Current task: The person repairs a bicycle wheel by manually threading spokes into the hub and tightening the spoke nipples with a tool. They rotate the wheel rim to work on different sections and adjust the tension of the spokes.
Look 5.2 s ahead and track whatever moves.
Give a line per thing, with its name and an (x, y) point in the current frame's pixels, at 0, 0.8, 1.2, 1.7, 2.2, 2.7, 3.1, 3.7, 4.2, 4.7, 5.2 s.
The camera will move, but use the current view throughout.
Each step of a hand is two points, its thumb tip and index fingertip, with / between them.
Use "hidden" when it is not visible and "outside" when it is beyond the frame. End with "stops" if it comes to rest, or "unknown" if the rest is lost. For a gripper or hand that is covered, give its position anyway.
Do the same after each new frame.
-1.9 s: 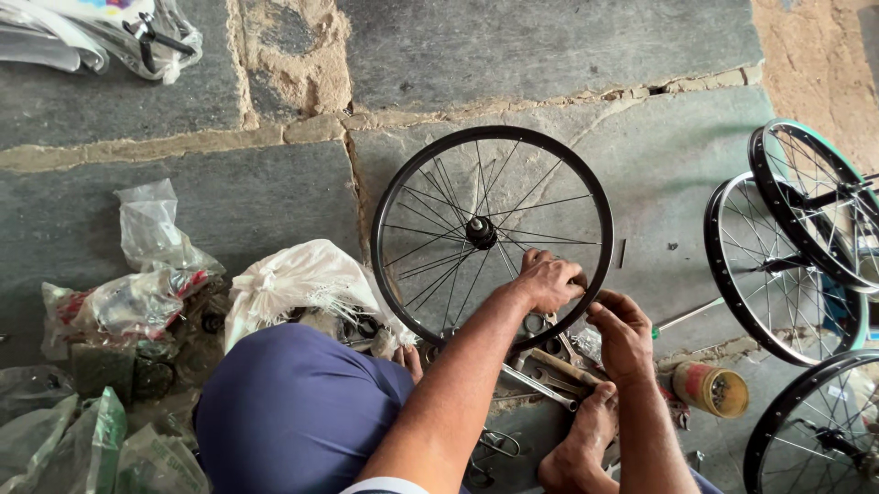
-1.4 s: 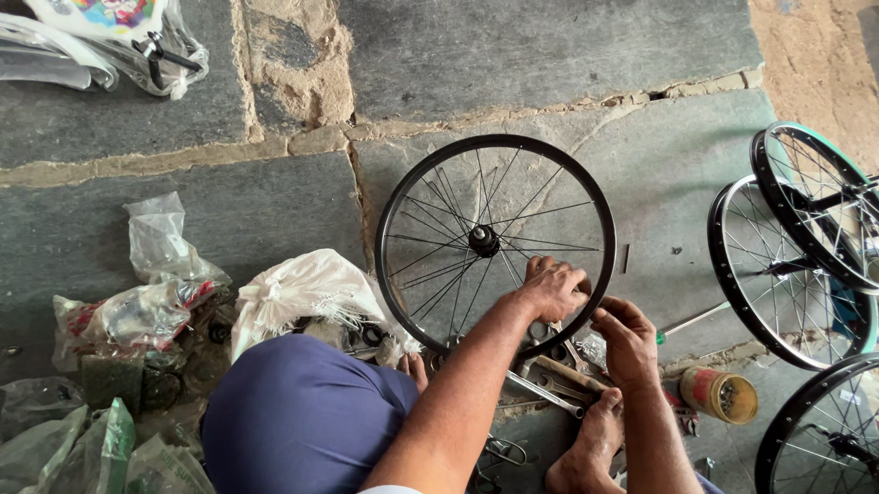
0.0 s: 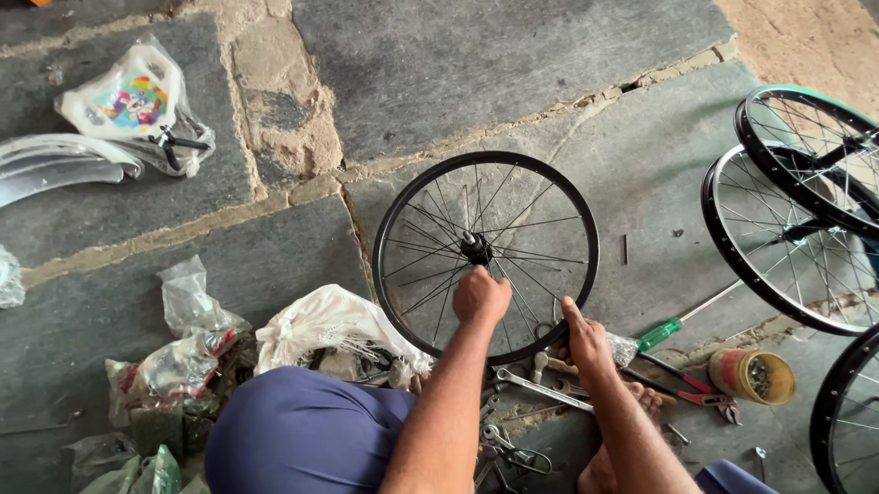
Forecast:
black bicycle wheel with partly laced spokes: (485, 255) (500, 245) (499, 243) (493, 251) (490, 250) (472, 253) stops
left hand: (498, 279)/(485, 280) (474, 240)/(467, 238) (524, 273)/(530, 272) (525, 270)/(523, 283) (514, 297)/(501, 306) (540, 304)/(539, 307) (550, 299)/(543, 300) (554, 291)/(550, 297) (552, 285)/(556, 293) stops
right hand: (566, 301)/(556, 336) (581, 308)/(563, 336) (562, 296)/(566, 319) (553, 313)/(559, 319) (557, 314)/(559, 327) (607, 317)/(600, 306) (600, 315)/(595, 301) (596, 293)/(596, 290) (577, 303)/(579, 295) (571, 306)/(573, 300) (568, 308)/(569, 301)

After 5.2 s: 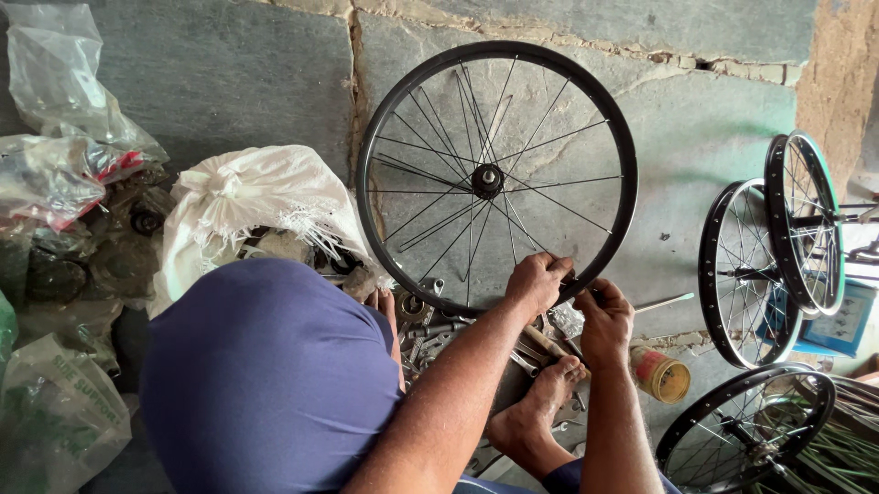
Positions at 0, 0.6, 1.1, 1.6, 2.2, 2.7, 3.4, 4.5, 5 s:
left hand: (572, 259)/(565, 271) (576, 274)/(572, 272) (575, 273)/(566, 273) (571, 272)/(551, 280) (581, 276)/(575, 276) (575, 273)/(556, 282) (526, 272)/(505, 257) (557, 264)/(549, 253) (553, 262)/(545, 252)

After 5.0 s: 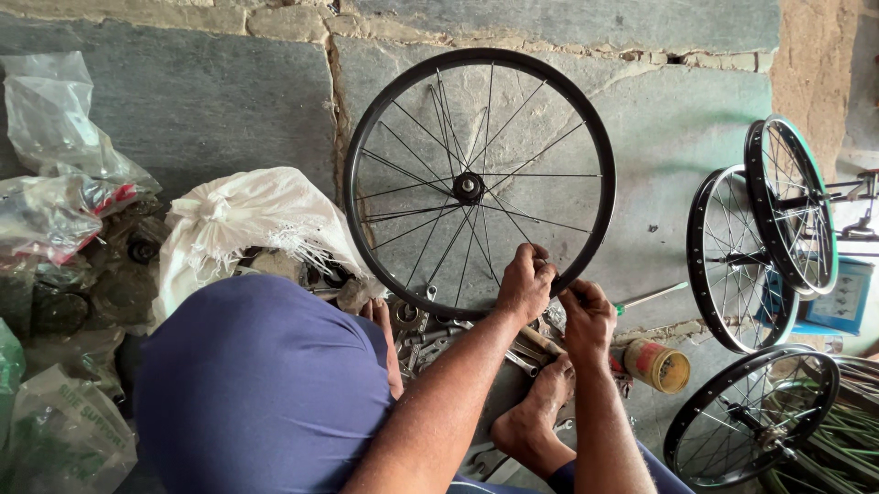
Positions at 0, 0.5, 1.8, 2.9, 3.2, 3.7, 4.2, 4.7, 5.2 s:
black bicycle wheel with partly laced spokes: (478, 187) (479, 187) (466, 202) (464, 199) (465, 206) stops
left hand: (551, 264)/(542, 255) (552, 265)/(544, 255) (545, 276)/(546, 255) (549, 267)/(545, 250) (541, 273)/(546, 256) (550, 258)/(553, 247) (322, 183)/(302, 189) (325, 202)/(304, 205) (324, 202)/(306, 202)
right hand: (561, 287)/(563, 282) (561, 288)/(564, 281) (548, 285)/(554, 278) (568, 275)/(568, 263) (569, 272)/(570, 261) (570, 257)/(570, 255) stops

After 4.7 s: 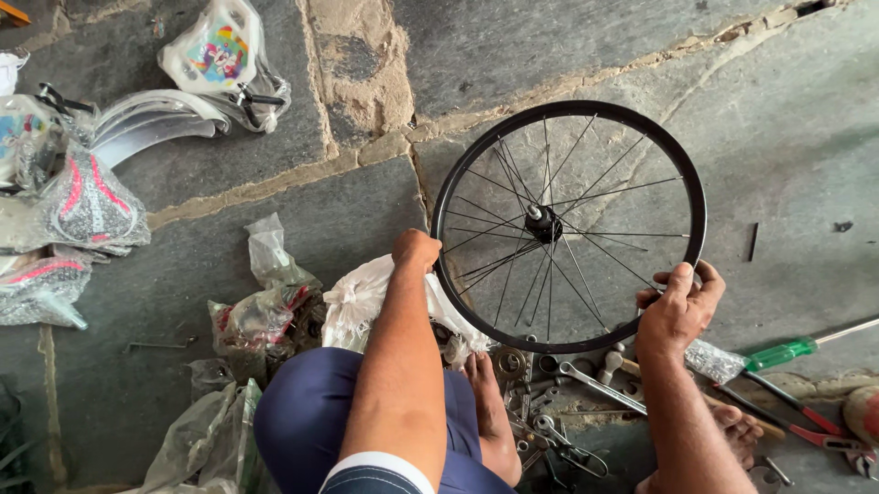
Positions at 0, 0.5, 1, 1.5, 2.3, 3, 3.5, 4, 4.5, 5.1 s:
black bicycle wheel with partly laced spokes: (563, 226) (561, 224) (554, 232) (554, 234) (553, 240) (547, 247) (564, 223) (553, 224) (544, 224) (551, 220)
left hand: (440, 242)/(427, 248) (440, 242)/(430, 244) (438, 233)/(426, 224) (440, 235)/(427, 227) (441, 197)/(437, 186) (469, 161)/(468, 149) (453, 170)/(439, 162) (426, 240)/(418, 243) (426, 248)/(423, 249) (445, 265)/(428, 278)
right hand: (687, 264)/(693, 262) (678, 262)/(688, 259) (669, 266)/(681, 262) (666, 262)/(679, 260) (668, 264)/(680, 261) (665, 272)/(679, 265) (666, 268)/(677, 263) (660, 277)/(661, 272) (648, 271)/(652, 267) (650, 271)/(651, 269)

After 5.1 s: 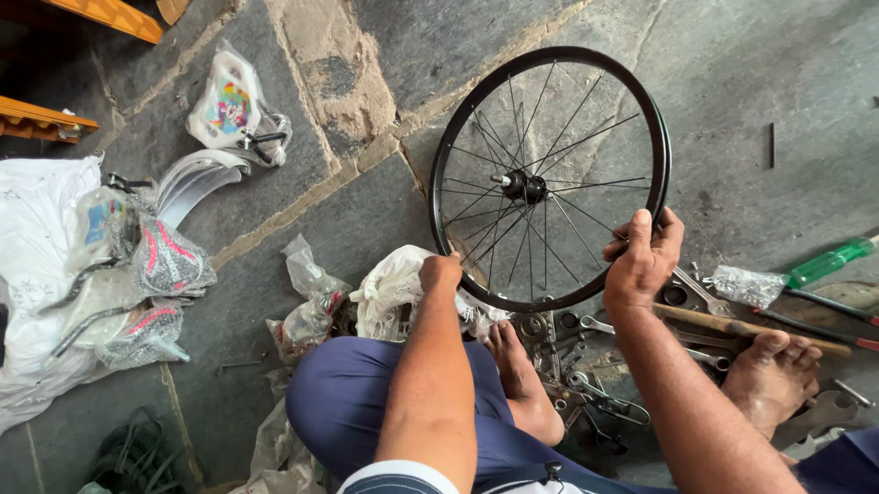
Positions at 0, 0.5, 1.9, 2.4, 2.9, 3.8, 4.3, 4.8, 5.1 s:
black bicycle wheel with partly laced spokes: (544, 181) (541, 178) (488, 200) (532, 222) (514, 249) (539, 187) (527, 168) (534, 126) (555, 157)
left hand: (457, 250)/(445, 266) (459, 254)/(455, 258) (518, 130)/(481, 114) (583, 201)/(534, 169) (549, 178)/(507, 146) (549, 127)/(539, 114) (519, 253)/(505, 199) (530, 209)/(528, 191) (562, 201)/(543, 171)
right hand: (644, 210)/(649, 208) (641, 208)/(648, 205) (657, 152)/(650, 126) (538, 263)/(533, 230) (647, 192)/(698, 170) (665, 178)/(658, 194) (547, 242)/(542, 218) (569, 217)/(573, 201) (579, 206)/(586, 205)

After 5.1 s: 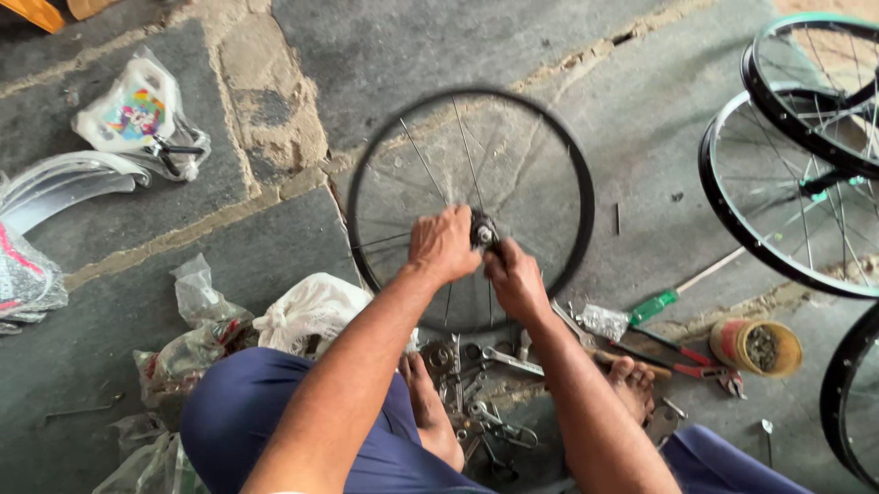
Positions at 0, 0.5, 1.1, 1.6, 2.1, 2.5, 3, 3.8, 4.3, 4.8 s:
black bicycle wheel with partly laced spokes: (472, 214) (456, 224) (455, 220) (459, 222) (462, 223) (465, 228) (460, 226) stops
left hand: (475, 249)/(462, 223) (445, 212)/(451, 214) (433, 196)/(453, 168) (473, 258)/(440, 251) (471, 260)/(439, 246) (452, 264)/(444, 259) (458, 264)/(456, 261) (486, 269)/(478, 273) (486, 273)/(475, 276) (484, 273)/(471, 280)
right hand: (488, 254)/(492, 255) (520, 264)/(521, 260) (480, 288)/(489, 294) (463, 295)/(477, 290) (478, 239)/(480, 229) (456, 258)/(462, 251) (458, 283)/(477, 267) (519, 310)/(521, 313) (538, 280)/(554, 284) (535, 276)/(544, 283)

